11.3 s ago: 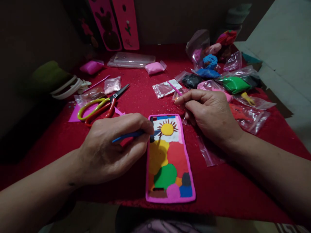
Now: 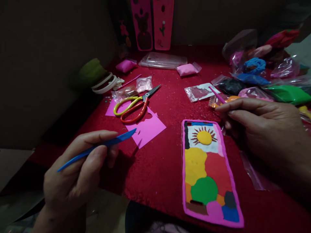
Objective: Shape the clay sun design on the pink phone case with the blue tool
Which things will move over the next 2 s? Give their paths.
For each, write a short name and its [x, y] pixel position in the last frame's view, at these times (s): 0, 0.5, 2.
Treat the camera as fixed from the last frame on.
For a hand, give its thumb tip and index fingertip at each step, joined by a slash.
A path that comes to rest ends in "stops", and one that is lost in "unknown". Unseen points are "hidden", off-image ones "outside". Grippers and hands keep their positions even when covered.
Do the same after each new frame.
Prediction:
blue plastic sculpting tool: [97, 147] [75, 157] [107, 142]
left hand: [105, 147]/[112, 135] [97, 150]/[96, 152] [121, 140]/[124, 137]

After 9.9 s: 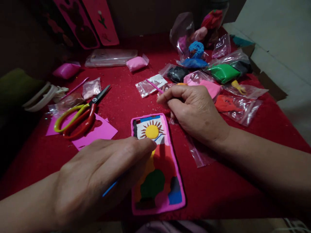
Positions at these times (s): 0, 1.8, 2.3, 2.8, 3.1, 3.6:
blue plastic sculpting tool: [125, 172] [93, 120] [104, 133] [115, 147] [115, 149] [117, 156]
pink plastic sculpting tool: [161, 92] [164, 85] [200, 98] [189, 113] [187, 112] [182, 111]
left hand: [140, 158]/[152, 152] [103, 121]/[117, 128] unknown
right hand: [172, 102]/[156, 106] [174, 97]/[174, 100] [181, 109]/[187, 107] [173, 124]/[176, 124] [173, 118]/[175, 121] [168, 119]/[173, 126]

